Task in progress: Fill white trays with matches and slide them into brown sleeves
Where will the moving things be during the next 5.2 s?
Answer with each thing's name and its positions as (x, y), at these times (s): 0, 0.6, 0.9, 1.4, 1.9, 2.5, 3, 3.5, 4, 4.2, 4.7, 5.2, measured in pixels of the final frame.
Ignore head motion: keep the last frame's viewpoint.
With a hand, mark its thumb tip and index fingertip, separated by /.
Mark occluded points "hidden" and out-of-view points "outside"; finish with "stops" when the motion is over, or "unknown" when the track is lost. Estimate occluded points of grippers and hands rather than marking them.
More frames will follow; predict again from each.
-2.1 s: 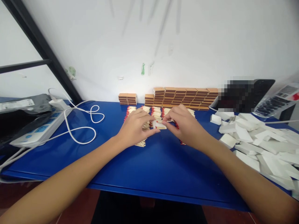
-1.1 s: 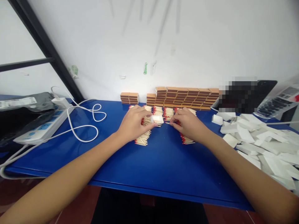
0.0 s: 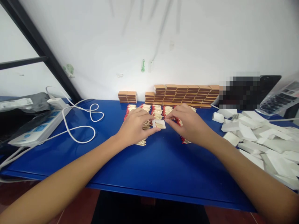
white matchbox tray: (159, 124) (154, 116) (155, 117) (155, 117) (155, 117) (154, 117) (155, 118) (160, 124) (156, 118) (154, 115) (155, 116) (158, 121)
red-tipped match: hidden hidden hidden hidden hidden (167, 124) (167, 124) (161, 120) hidden hidden hidden hidden
left hand: (160, 129)/(156, 121) (155, 121)/(150, 115) (156, 122)/(150, 116) (155, 122)/(150, 116) (155, 122)/(149, 116) (154, 122)/(149, 116) (155, 123)/(149, 116) (162, 130)/(158, 121) (157, 123)/(151, 116) (154, 120)/(149, 114) (156, 122)/(150, 116) (160, 127)/(155, 119)
right hand: (168, 120)/(167, 123) (171, 119)/(169, 121) (170, 119)/(168, 122) (172, 120)/(174, 123) (171, 122)/(172, 124) (170, 121)/(173, 124) (170, 122)/(173, 125) (165, 121)/(166, 124) (171, 117)/(173, 120) (172, 120)/(174, 121) (171, 121)/(174, 124) (165, 119)/(165, 122)

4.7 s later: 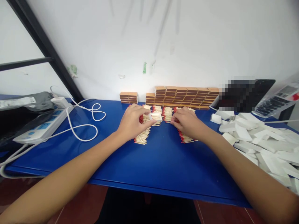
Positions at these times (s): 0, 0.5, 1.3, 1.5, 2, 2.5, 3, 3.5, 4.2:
white matchbox tray: (156, 116) (159, 121) (156, 117) (156, 118) (156, 118) (155, 118) (159, 121) (156, 116) (158, 120)
left hand: (156, 122)/(150, 116) (160, 127)/(156, 119) (157, 123)/(151, 116) (157, 123)/(152, 116) (157, 123)/(151, 116) (156, 124)/(151, 116) (162, 129)/(157, 120) (156, 121)/(151, 114) (159, 126)/(154, 118)
right hand: (171, 121)/(173, 124) (165, 119)/(165, 122) (170, 120)/(168, 122) (170, 121)/(169, 122) (169, 122)/(171, 122) (169, 119)/(171, 122) (164, 121)/(163, 123) (170, 119)/(168, 121) (167, 117)/(167, 119)

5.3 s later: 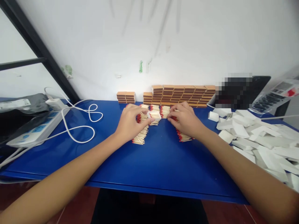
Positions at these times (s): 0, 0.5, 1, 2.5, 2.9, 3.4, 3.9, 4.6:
white matchbox tray: (154, 115) (155, 116) (154, 116) (154, 117) (154, 119) (159, 122) (154, 116) (154, 118)
left hand: (155, 120)/(149, 113) (156, 122)/(150, 114) (156, 121)/(150, 114) (155, 121)/(150, 115) (156, 123)/(150, 116) (161, 128)/(158, 120) (156, 120)/(150, 114) (156, 124)/(151, 115)
right hand: (169, 117)/(168, 120) (168, 119)/(169, 121) (167, 119)/(166, 119) (167, 120)/(169, 122) (168, 115)/(168, 118) (162, 119)/(161, 121) (168, 118)/(169, 121) (167, 116)/(167, 118)

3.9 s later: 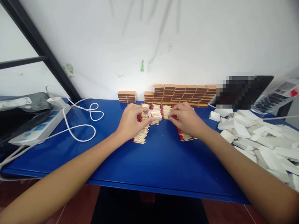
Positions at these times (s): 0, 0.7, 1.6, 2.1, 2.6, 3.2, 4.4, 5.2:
left hand: (156, 119)/(151, 113) (157, 123)/(152, 114) (160, 126)/(156, 116) (156, 120)/(151, 113) (156, 121)/(151, 113) (157, 123)/(151, 115) (156, 121)/(150, 114) (158, 126)/(154, 117)
right hand: (169, 118)/(170, 120) (168, 115)/(168, 117) (162, 120)/(162, 123) (169, 118)/(169, 120) (169, 119)/(168, 120) (167, 116)/(167, 118) (169, 118)/(169, 120) (164, 118)/(163, 121)

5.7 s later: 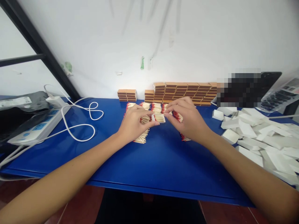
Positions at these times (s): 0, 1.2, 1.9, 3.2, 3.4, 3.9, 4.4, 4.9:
red-tipped match: hidden hidden (164, 129) (162, 128) (162, 128) (163, 116) (161, 119) hidden
right hand: (167, 114)/(164, 116) (169, 118)/(171, 120) (169, 120)/(171, 123) (163, 127)/(166, 130) (165, 127)/(166, 130) (167, 116)/(167, 119) (164, 118)/(164, 120) (169, 117)/(168, 118)

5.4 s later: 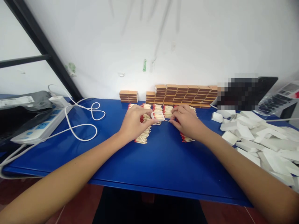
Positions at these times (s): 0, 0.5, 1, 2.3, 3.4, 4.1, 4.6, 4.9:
white matchbox tray: (158, 116) (157, 116) (158, 118) (159, 120) (157, 116) (157, 116) (157, 118) (161, 123)
red-tipped match: (167, 121) (168, 120) (167, 114) hidden hidden hidden hidden hidden
left hand: (158, 121)/(153, 114) (158, 121)/(153, 114) (158, 123)/(154, 114) (160, 125)/(156, 116) (158, 121)/(153, 114) (158, 121)/(153, 114) (158, 122)/(153, 115) (162, 128)/(160, 120)
right hand: (170, 119)/(172, 122) (171, 118)/(171, 120) (170, 115)/(170, 116) (167, 116)/(167, 116) (170, 119)/(169, 120) (168, 120)/(170, 122) (171, 115)/(172, 118) (165, 119)/(164, 121)

